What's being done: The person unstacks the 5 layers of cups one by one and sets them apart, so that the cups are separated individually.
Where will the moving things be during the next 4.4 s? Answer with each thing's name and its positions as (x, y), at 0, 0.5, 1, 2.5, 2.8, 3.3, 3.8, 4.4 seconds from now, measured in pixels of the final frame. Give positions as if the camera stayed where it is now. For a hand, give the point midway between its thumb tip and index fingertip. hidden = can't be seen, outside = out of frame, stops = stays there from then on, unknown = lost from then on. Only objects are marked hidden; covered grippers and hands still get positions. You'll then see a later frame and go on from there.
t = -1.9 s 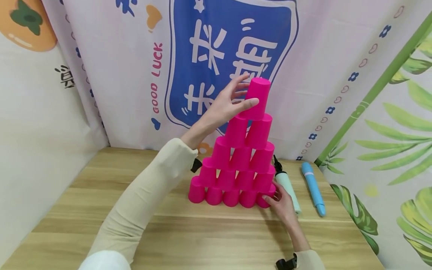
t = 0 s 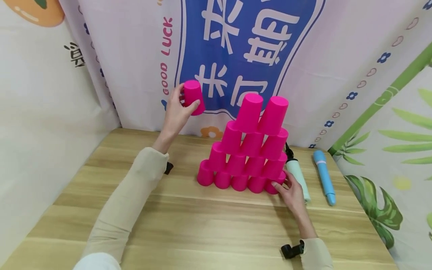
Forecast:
pink plastic cup: (194, 97) (183, 131) (182, 144) (186, 145) stops
pink plastic cup: (250, 113) (250, 113) (250, 113) (252, 113) (252, 114) (236, 104) (198, 105) (167, 120)
left hand: (188, 93) (177, 127) (175, 140) (247, 104) (247, 107) (230, 98) (190, 100) (159, 114)

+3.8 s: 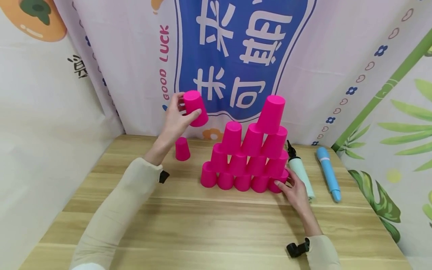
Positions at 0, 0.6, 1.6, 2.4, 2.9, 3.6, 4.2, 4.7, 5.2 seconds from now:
pink plastic cup: (196, 108) (167, 124) (164, 147) (167, 146) (171, 144) stops
pink plastic cup: (271, 114) (271, 114) (271, 114) (271, 114) (271, 114) (272, 114) (271, 113) (256, 103) (224, 97)
left hand: (188, 103) (160, 118) (157, 142) (156, 142) (197, 97) (267, 101) (268, 105) (253, 96) (218, 90)

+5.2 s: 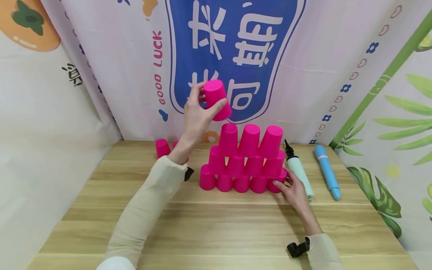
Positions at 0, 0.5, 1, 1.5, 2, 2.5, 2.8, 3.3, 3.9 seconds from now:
pink plastic cup: (217, 100) (186, 108) (170, 145) (176, 166) stops
left hand: (211, 93) (181, 101) (165, 140) (170, 160) (170, 161) (170, 159) (169, 152) (213, 127) (223, 134)

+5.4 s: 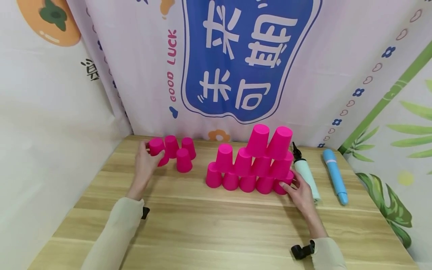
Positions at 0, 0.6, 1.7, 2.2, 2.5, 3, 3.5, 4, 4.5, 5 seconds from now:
pink plastic cup: (159, 151) (166, 162) stops
pink plastic cup: (258, 140) (258, 140) (258, 140) (258, 141) (253, 134) (222, 128) (184, 135) (171, 158) (172, 172) (171, 177)
left hand: (152, 146) (158, 157) (237, 132) (253, 134) (247, 131) (215, 125) (180, 130) (165, 153) (165, 166) (164, 172)

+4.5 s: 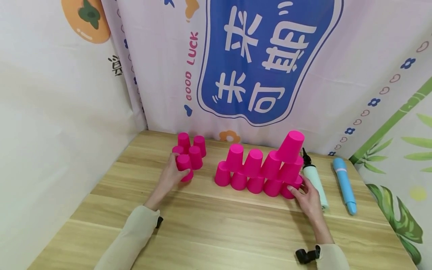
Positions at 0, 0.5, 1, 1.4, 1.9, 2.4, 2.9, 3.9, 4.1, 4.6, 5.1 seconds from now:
pink plastic cup: (290, 147) (290, 147) (290, 147) (290, 147) (292, 146) (291, 147) (268, 137) (180, 129) (169, 133) (161, 145) (165, 151)
left hand: (178, 161) (177, 167) (223, 137) (279, 135) (290, 138) (289, 140) (265, 131) (173, 124) (161, 126) (154, 138) (156, 144)

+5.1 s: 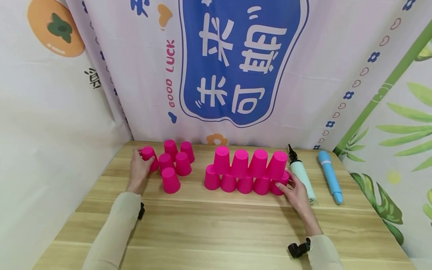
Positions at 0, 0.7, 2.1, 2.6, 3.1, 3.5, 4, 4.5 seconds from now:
pink plastic cup: (221, 160) (221, 160) (218, 156) (196, 151) (172, 149) (157, 152) (150, 156) (150, 162)
left hand: (142, 153) (142, 147) (213, 149) (190, 144) (167, 141) (151, 143) (144, 149) (143, 155)

